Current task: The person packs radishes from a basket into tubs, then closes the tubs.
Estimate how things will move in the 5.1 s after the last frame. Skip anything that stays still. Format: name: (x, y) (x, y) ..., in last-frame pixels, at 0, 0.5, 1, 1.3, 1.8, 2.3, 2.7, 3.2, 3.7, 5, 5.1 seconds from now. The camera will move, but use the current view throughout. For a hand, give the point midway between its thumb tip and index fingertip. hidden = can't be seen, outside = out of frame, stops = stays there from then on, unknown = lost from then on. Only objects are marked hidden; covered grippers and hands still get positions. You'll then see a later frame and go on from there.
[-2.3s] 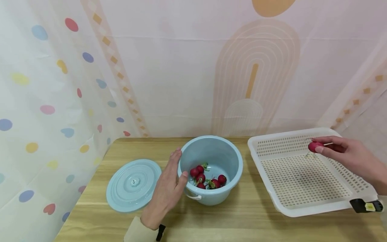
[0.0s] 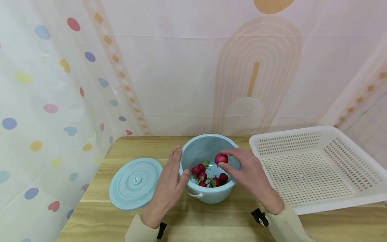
round light blue lid: (137, 183) (137, 183) (137, 183) (137, 183) (137, 183) (137, 183) (137, 183) (137, 183) (136, 182) (118, 181) (117, 181)
left hand: (176, 158) (169, 158) (138, 167) (121, 169) (104, 174) (100, 178) (101, 177) (107, 177) (109, 179) (83, 179) (82, 179)
right hand: (211, 159) (212, 156) (211, 157) (204, 163) (171, 184) (147, 197) (145, 187) (148, 180) (147, 178) (134, 178) (133, 178)

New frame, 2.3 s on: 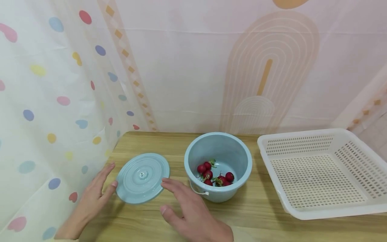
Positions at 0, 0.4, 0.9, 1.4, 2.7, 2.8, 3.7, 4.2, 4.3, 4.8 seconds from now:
round light blue lid: (143, 177) (143, 177) (143, 177) (143, 177) (126, 175) (125, 175) (131, 169) (144, 164) (148, 164) (174, 160)
left hand: (109, 171) (109, 170) (114, 171) (117, 172) (93, 171) (91, 172) (91, 169) (101, 167) (105, 166) (130, 161)
right hand: (153, 192) (151, 182) (154, 175) (154, 174) (141, 173) (140, 173) (152, 167) (171, 161) (176, 159) (202, 152)

